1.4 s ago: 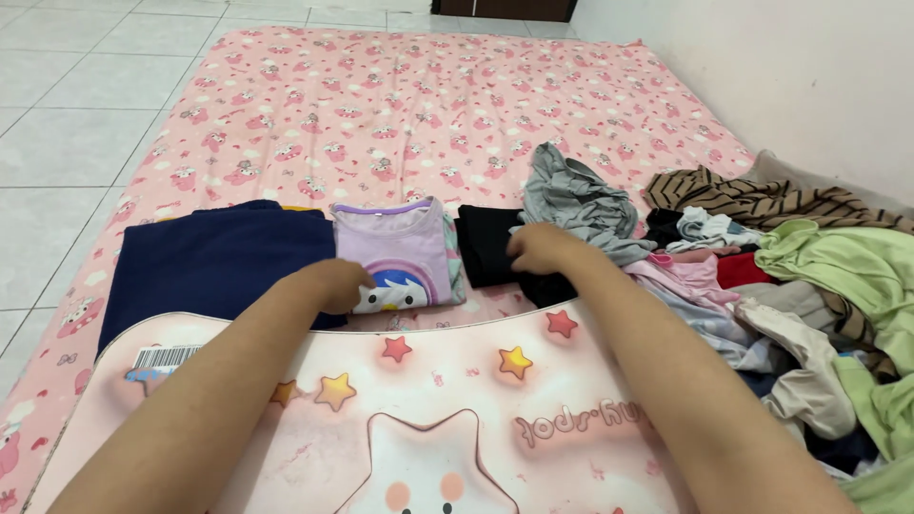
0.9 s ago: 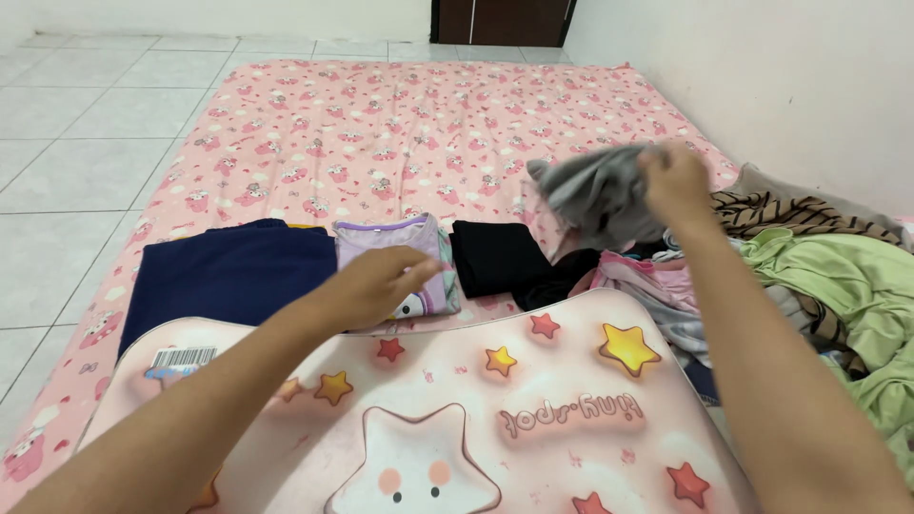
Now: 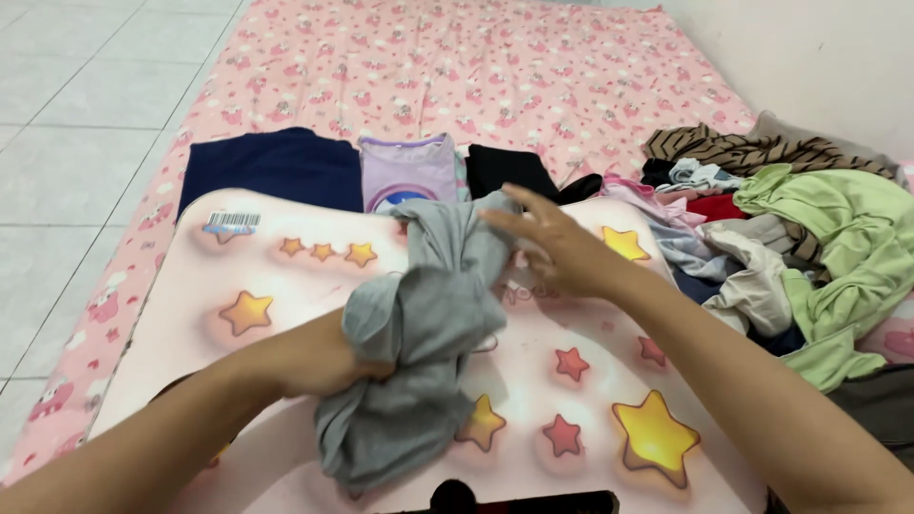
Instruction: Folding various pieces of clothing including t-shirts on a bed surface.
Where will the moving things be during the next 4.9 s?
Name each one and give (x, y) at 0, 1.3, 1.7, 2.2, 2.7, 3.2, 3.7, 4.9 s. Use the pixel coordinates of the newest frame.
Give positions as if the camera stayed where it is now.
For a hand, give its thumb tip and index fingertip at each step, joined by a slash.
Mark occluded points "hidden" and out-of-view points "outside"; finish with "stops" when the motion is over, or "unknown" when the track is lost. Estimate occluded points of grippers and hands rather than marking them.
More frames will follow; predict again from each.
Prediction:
gray t-shirt: (417, 331) (387, 270) (392, 281) (370, 271) (393, 275) (378, 269) (391, 274) (431, 288)
left hand: (380, 368)/(409, 341) (416, 369)/(433, 310) (303, 274)/(326, 244) (423, 418)/(427, 338) (370, 250)/(405, 239) (309, 257)/(328, 230) (420, 394)/(464, 274) (357, 346)/(397, 262)
right hand: (529, 259)/(482, 216) (514, 253)/(527, 252) (499, 362)/(513, 357) (559, 317)/(541, 295) (638, 227)/(615, 220) (614, 270)/(604, 248) (523, 351)/(495, 271) (523, 266)/(531, 222)

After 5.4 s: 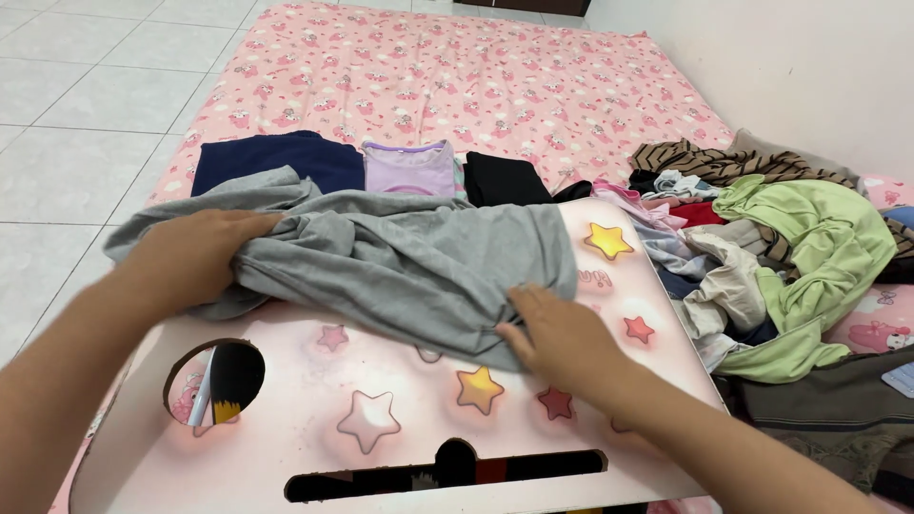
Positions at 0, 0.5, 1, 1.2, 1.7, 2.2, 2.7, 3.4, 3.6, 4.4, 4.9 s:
gray t-shirt: (371, 257) (353, 255) (367, 279) (363, 276) (370, 279) (370, 299) (378, 308) (375, 337) (382, 343) (422, 304) (435, 301)
left hand: (225, 263)/(286, 213) (471, 336)/(443, 321) (422, 353)/(423, 353) (409, 327)/(416, 332) (411, 300)/(399, 323) (356, 270)/(376, 269) (260, 203)/(294, 203) (388, 266)/(419, 275) (397, 320)/(390, 272) (252, 277)/(287, 249) (251, 271)/(271, 243)
right hand: (503, 327)/(514, 287) (452, 446)/(412, 411) (491, 326)/(486, 315) (476, 347)/(488, 337) (513, 331)/(512, 335) (554, 326)/(542, 328) (605, 350)/(607, 345) (418, 319)/(397, 259) (446, 268)/(424, 251) (542, 275)/(534, 227) (587, 213)/(552, 191)

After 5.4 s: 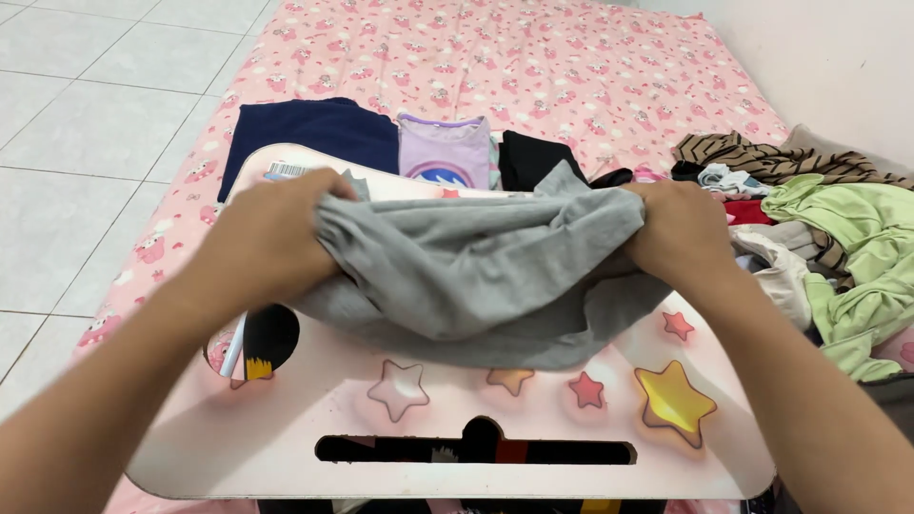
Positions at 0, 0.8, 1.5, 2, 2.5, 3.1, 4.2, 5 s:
gray t-shirt: (471, 271) (484, 256) (414, 294) (444, 248) (465, 271) (512, 259) (466, 273) (479, 224)
left hand: (343, 237)/(348, 201) (303, 256)/(326, 235) (251, 212)/(257, 195) (243, 205)/(253, 178) (233, 197)/(250, 181) (346, 290)/(341, 294) (309, 191)/(290, 173) (241, 184)/(264, 169)
right hand: (614, 232)/(618, 211) (663, 199)/(649, 185) (581, 315)/(581, 285) (648, 246)/(640, 225) (668, 317)/(641, 246) (679, 218)/(672, 174) (619, 223)/(630, 193) (756, 149)/(743, 158)

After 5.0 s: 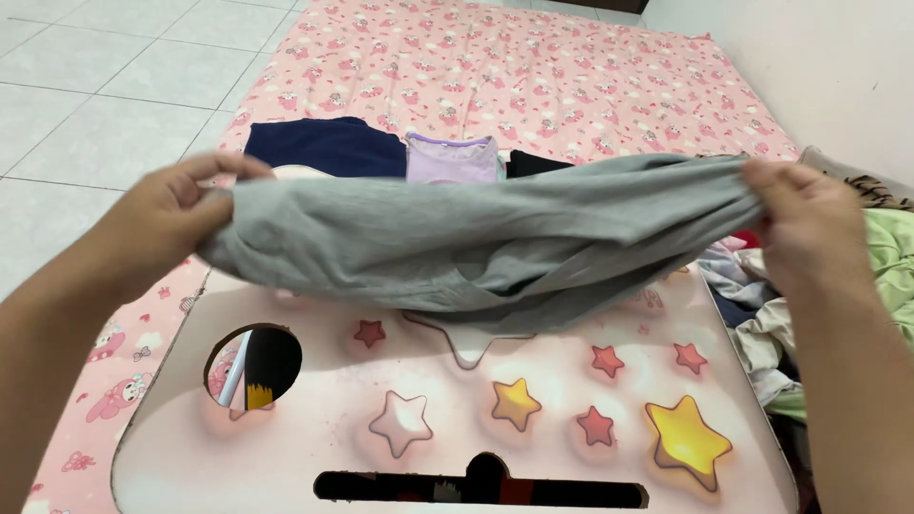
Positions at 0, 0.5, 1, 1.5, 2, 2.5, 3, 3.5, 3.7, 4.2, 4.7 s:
gray t-shirt: (478, 243) (481, 256) (464, 255) (469, 250) (451, 249) (445, 252) (463, 262) (440, 244) (429, 229) (436, 255) (449, 240)
left hand: (241, 203)/(264, 188) (243, 238)/(257, 223) (289, 261)/(268, 270) (212, 201)/(221, 212) (233, 217)/(245, 205) (226, 219)/(234, 214) (253, 262)/(247, 252) (143, 179)/(160, 184) (86, 149)/(107, 154) (423, 348)/(446, 305) (358, 285)/(375, 269)
right hand: (760, 166)/(748, 175) (718, 197)/(692, 186) (575, 254)/(596, 250) (720, 179)/(699, 170) (637, 255)/(637, 227) (658, 235)/(662, 228) (677, 293)/(661, 291) (732, 235)/(723, 235) (789, 214)/(777, 219) (618, 290)/(631, 287) (710, 235)/(700, 237)

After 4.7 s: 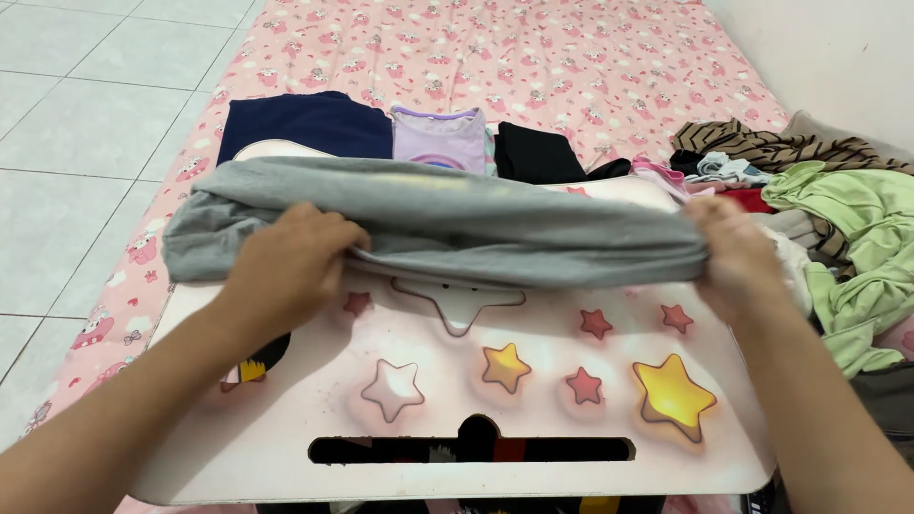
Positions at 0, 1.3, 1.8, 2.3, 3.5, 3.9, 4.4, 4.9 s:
gray t-shirt: (436, 221) (431, 247) (429, 242) (429, 247) (440, 245) (415, 246) (391, 241) (387, 237)
left hand: (344, 267)/(361, 251) (371, 261)/(393, 267) (395, 299)/(424, 263) (394, 317)/(413, 302) (349, 260)/(359, 210) (356, 243)/(359, 191) (486, 290)/(510, 277) (477, 232)/(490, 249)
right hand: (694, 210)/(685, 213) (646, 259)/(628, 242) (668, 237)/(670, 223) (716, 225)/(690, 209) (672, 255)/(660, 233) (611, 241)/(592, 229) (544, 284)/(524, 269) (516, 287)/(514, 272)

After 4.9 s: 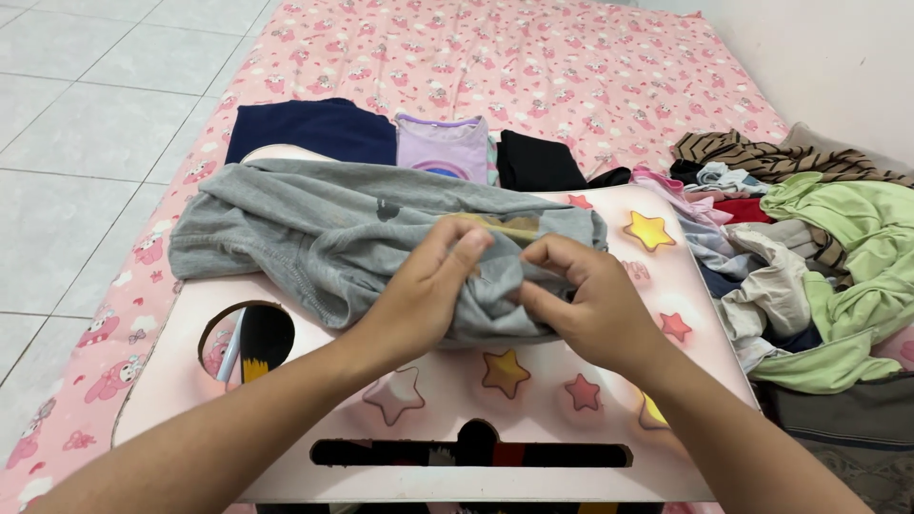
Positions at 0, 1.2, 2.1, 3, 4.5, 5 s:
gray t-shirt: (393, 243) (393, 248) (397, 243) (439, 254) (487, 141) (467, 184)
left hand: (481, 238)/(494, 256) (394, 262)/(419, 261) (138, 121)/(321, 147) (349, 313)/(359, 254) (165, 111)/(214, 92) unknown
right hand: (518, 293)/(517, 279) (532, 263)/(505, 230) (618, 202)/(608, 206) (721, 184)/(693, 181) (761, 115)/(743, 98) unknown

